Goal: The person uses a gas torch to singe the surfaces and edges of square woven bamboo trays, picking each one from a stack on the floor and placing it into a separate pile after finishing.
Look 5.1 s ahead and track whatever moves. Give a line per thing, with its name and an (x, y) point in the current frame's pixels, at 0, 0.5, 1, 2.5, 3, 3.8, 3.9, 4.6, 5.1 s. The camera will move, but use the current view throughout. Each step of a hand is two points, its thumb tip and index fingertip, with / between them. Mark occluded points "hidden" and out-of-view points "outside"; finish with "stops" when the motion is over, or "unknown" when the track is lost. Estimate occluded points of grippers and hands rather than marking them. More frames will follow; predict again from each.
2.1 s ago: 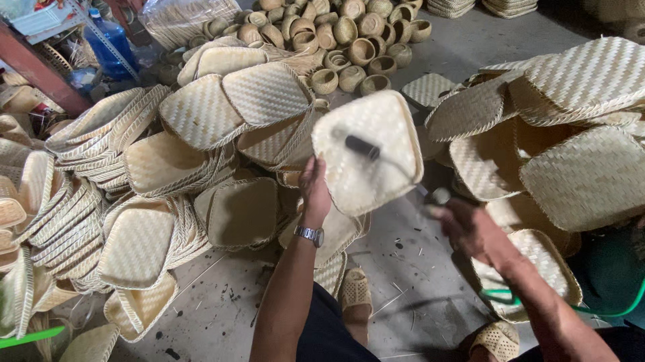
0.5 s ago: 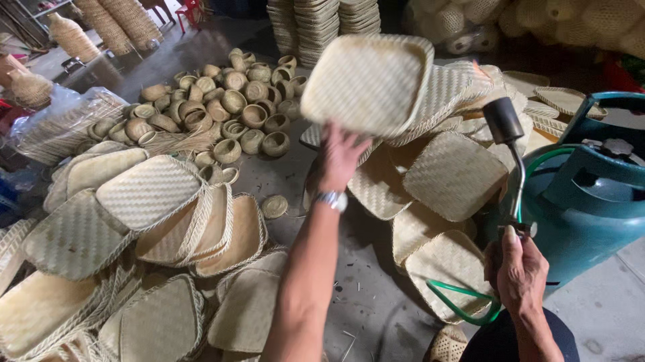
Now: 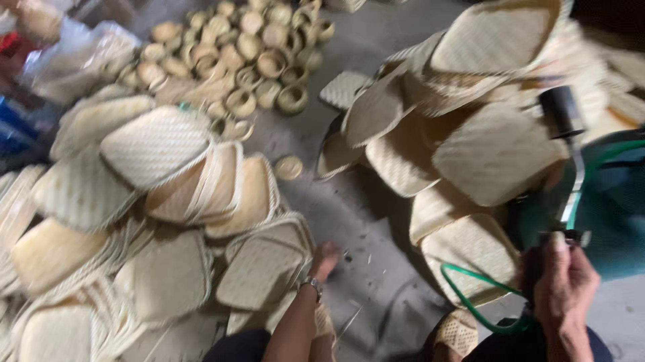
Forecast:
gas torch with green hose: (577, 176) hidden hidden (331, 207) (349, 197) (310, 197) (333, 185) (356, 210) (360, 211)
square woven bamboo tray: (260, 269) (260, 269) (263, 258) (265, 221) (256, 216) (265, 203) (260, 200) (235, 192) (222, 194)
left hand: (343, 243)/(344, 242) (332, 273)/(328, 273) (256, 259)/(240, 247) (242, 211)/(241, 203) (225, 213)/(225, 202) (225, 208)/(227, 198) (219, 209)/(221, 200) (201, 214)/(206, 207) (193, 218)/(198, 208)
right hand: (557, 239)/(538, 247) (507, 235)/(494, 247) (492, 231)/(482, 238) (353, 249)/(367, 259) (371, 229)/(390, 249) (336, 227)/(349, 239) (350, 219)/(363, 231) (385, 242)/(393, 251) (382, 226)/(385, 231)

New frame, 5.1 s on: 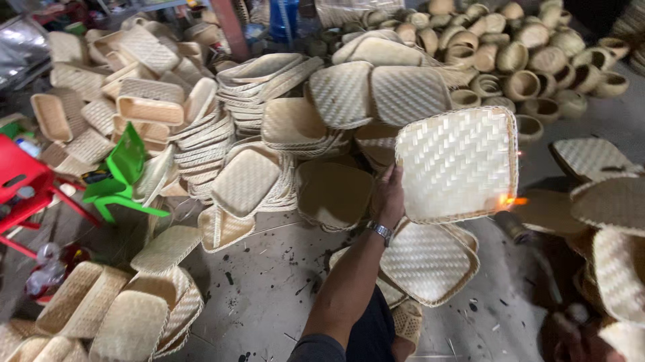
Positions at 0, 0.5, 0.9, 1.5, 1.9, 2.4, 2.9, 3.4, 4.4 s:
gas torch with green hose: (546, 271) outside outside outside (500, 242) (519, 254) (549, 254) (557, 251) outside
square woven bamboo tray: (457, 165) (505, 176) (531, 205) (483, 214) (466, 172) (440, 143) (436, 151) (440, 160) (491, 234)
left hand: (399, 166)/(401, 161) (420, 186)/(426, 179) (435, 190)/(419, 173) (428, 180)/(430, 176) (407, 167)/(403, 163) (382, 159)/(386, 153) (381, 158)/(384, 156) (386, 157)/(388, 156) (434, 178)/(439, 176)
right hand: (565, 305)/(563, 312) (589, 245)/(585, 257) (633, 244)/(637, 253) (627, 272)/(611, 273) (530, 302)/(525, 307) (548, 305)/(525, 308) (562, 312)/(566, 320) (574, 311)/(573, 305) (584, 270)/(595, 282)

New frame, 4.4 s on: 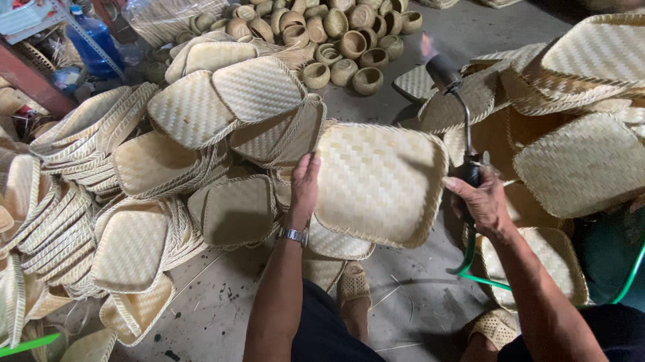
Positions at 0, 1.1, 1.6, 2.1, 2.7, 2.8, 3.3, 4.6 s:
gas torch with green hose: (466, 121) (429, 178) (451, 173) (452, 160) (463, 152) (472, 157) (453, 178) (513, 104)
square woven bamboo tray: (379, 184) (371, 157) (358, 164) (354, 156) (350, 147) (346, 143) (343, 129) (403, 148)
left hand: (316, 158)/(322, 154) (351, 169)/(351, 162) (320, 165)/(321, 160) (300, 165)/(301, 156) (288, 166)/(290, 155) (285, 164)/(289, 155) (281, 161)/(290, 149) (342, 181)/(343, 175)
right hand: (446, 180)/(457, 185) (472, 223)/(472, 229) (479, 216)/(475, 214) (494, 206)/(488, 206) (495, 186)/(505, 209) (502, 193)/(514, 217) (493, 222)/(489, 228) (473, 173)/(479, 177)

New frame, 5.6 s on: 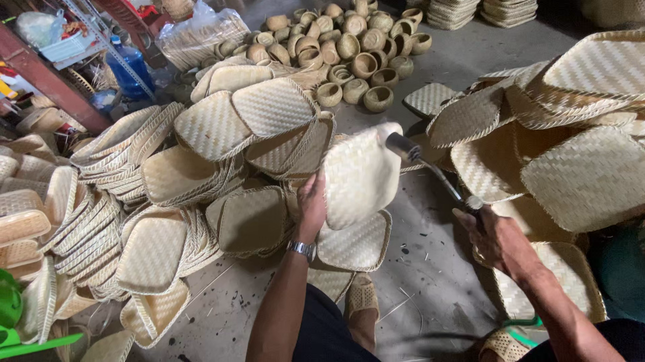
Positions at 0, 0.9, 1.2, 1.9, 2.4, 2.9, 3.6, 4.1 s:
gas torch with green hose: (439, 176) (426, 194) (442, 190) (448, 188) (449, 188) (408, 177) (436, 208) (546, 155)
square woven bamboo tray: (361, 175) (326, 144) (324, 145) (329, 159) (329, 158) (351, 164) (344, 159) (409, 184)
left hand: (320, 174)/(329, 169) (272, 165)/(278, 151) (266, 162)/(273, 151) (270, 155)/(281, 148) (271, 155)/(281, 148) (296, 161)/(305, 158) (293, 161)/(303, 156) (373, 172)/(380, 169)
right hand: (463, 229)/(458, 218) (453, 237)/(460, 248) (465, 230)/(478, 235) (478, 219)/(481, 221) (482, 226)/(475, 222) (442, 217)/(450, 232) (465, 236)/(461, 231) (556, 218)/(550, 235)

